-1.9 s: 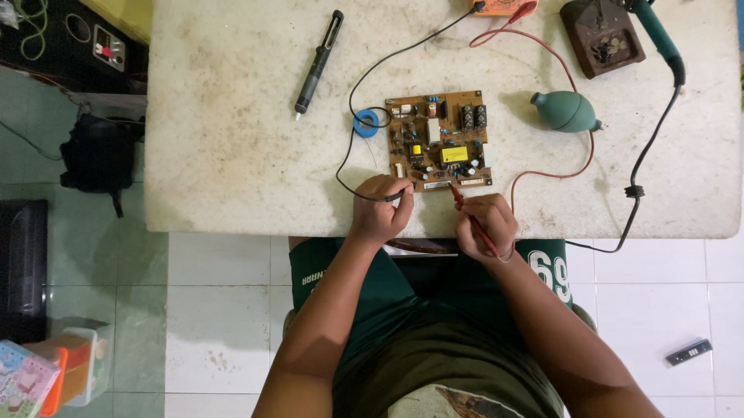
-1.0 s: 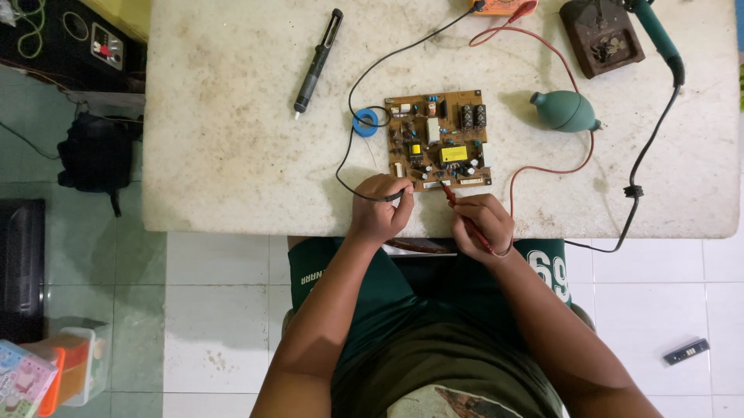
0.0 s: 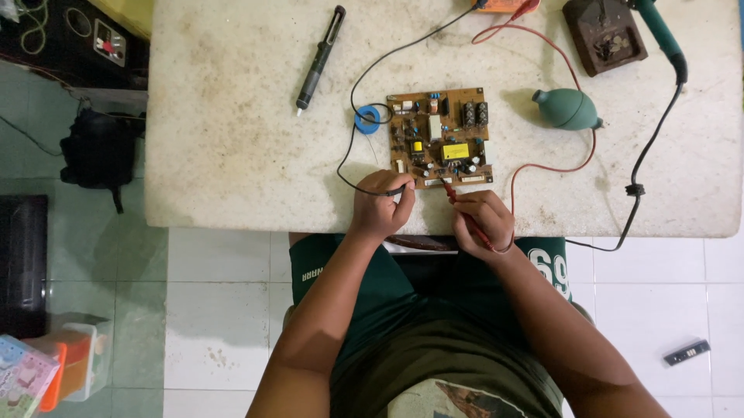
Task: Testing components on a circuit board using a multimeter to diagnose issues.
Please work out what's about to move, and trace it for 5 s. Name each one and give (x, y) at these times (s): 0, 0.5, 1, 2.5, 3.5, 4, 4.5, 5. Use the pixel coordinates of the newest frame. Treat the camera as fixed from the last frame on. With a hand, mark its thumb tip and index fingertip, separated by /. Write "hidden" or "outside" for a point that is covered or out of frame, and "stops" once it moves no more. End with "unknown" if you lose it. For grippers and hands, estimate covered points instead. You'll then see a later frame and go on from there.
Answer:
black multimeter probe: (395, 190) (395, 192) (380, 187) (389, 186) stops
left hand: (413, 180)/(413, 188) (413, 180)/(414, 188) (395, 172)/(401, 177) (401, 176)/(404, 181) stops

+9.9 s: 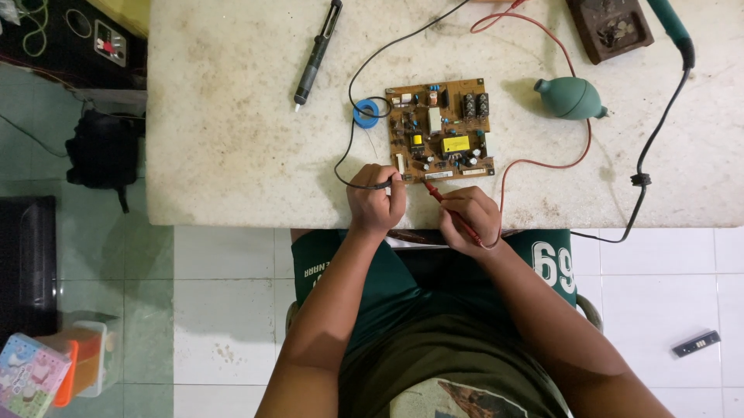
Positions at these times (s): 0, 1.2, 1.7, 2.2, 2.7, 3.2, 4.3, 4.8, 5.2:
black multimeter probe: (380, 185) (381, 184) (380, 185) (382, 184) (381, 184) (380, 183) (373, 169) stops
left hand: (394, 173)/(399, 181) (395, 176)/(399, 189) (395, 174)/(399, 184) (395, 172)/(400, 183) (396, 172)/(399, 182) (394, 170)/(399, 180) (387, 155)/(394, 158) stops

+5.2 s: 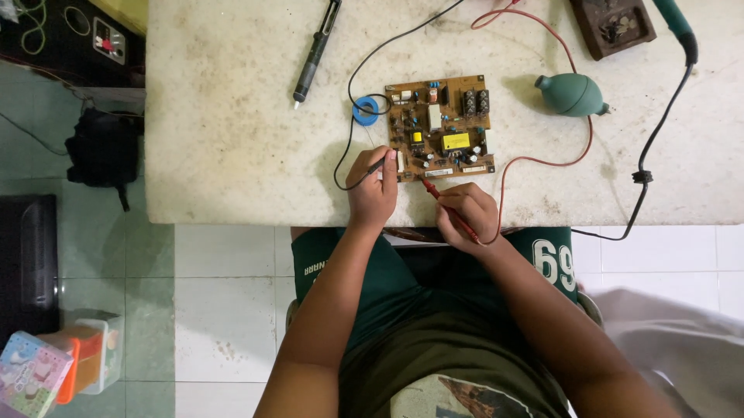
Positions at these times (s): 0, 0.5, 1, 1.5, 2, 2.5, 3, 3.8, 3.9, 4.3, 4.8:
red multimeter probe: (450, 209) (449, 209) (449, 209) (449, 209) (471, 199) (470, 138) stops
right hand: (438, 203)/(438, 201) (437, 202)/(438, 202) (436, 203)/(438, 202) (437, 201)/(438, 201) (456, 194)/(460, 193) (463, 141)/(467, 140) (456, 138)/(455, 137) stops

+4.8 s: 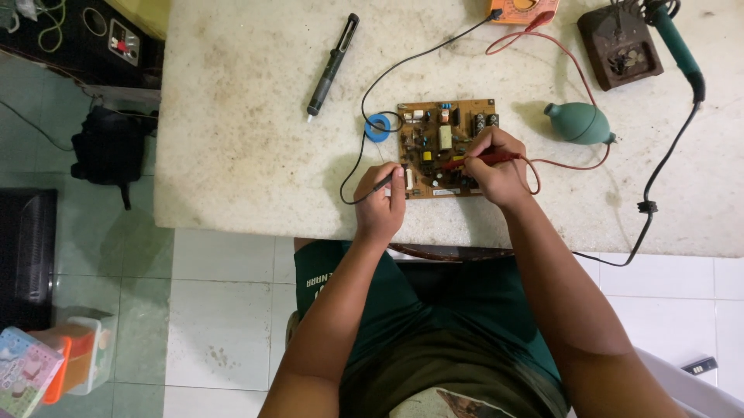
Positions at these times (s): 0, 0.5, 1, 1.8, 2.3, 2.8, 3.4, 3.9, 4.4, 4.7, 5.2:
brown circuit board: (448, 149) (448, 149) (448, 149) (448, 149) (448, 149) (448, 149) (448, 149) (448, 149) (448, 149) (450, 149) (474, 144)
red multimeter probe: (480, 160) (480, 161) (480, 160) (482, 160) (482, 160) (514, 142) (545, 161) (533, 169) (532, 151) (533, 138) (554, 146)
left hand: (399, 169)/(403, 169) (397, 164)/(398, 159) (399, 164)/(400, 160) (413, 174)/(416, 174) (413, 174)/(416, 176) (412, 172)/(414, 174) (413, 171)/(415, 171) (414, 173)/(416, 174) (405, 172)/(408, 172) stops
right hand: (467, 161)/(468, 158) (468, 162)/(470, 158) (468, 161)/(469, 158) (468, 160)/(469, 157) (468, 161)/(471, 158) (502, 135)/(511, 138) (536, 157)/(540, 156) (518, 163)/(506, 158) (497, 176)/(493, 153) (492, 179)/(495, 151) (494, 191)/(512, 169)

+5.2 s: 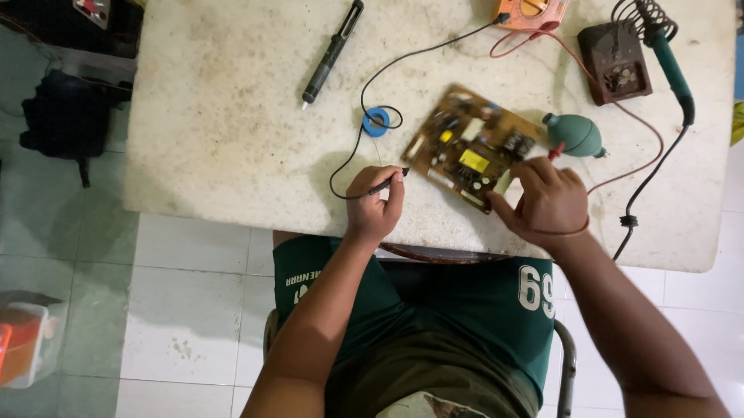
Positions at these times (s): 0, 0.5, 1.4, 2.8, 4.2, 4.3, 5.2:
brown circuit board: (472, 149) (475, 168) (468, 159) stops
red multimeter probe: (551, 158) (566, 182) (540, 203) (486, 250) stops
black multimeter probe: (385, 183) (386, 184) (389, 183) (438, 229) (444, 227) stops
left hand: (401, 173)/(404, 172) (401, 172)/(406, 173) (406, 172)/(410, 173) (457, 220)/(460, 215) (467, 219)/(469, 212) stops
right hand: (488, 197)/(507, 177) (506, 205)/(514, 196) (540, 226)/(524, 196) (481, 234)/(475, 240) stops

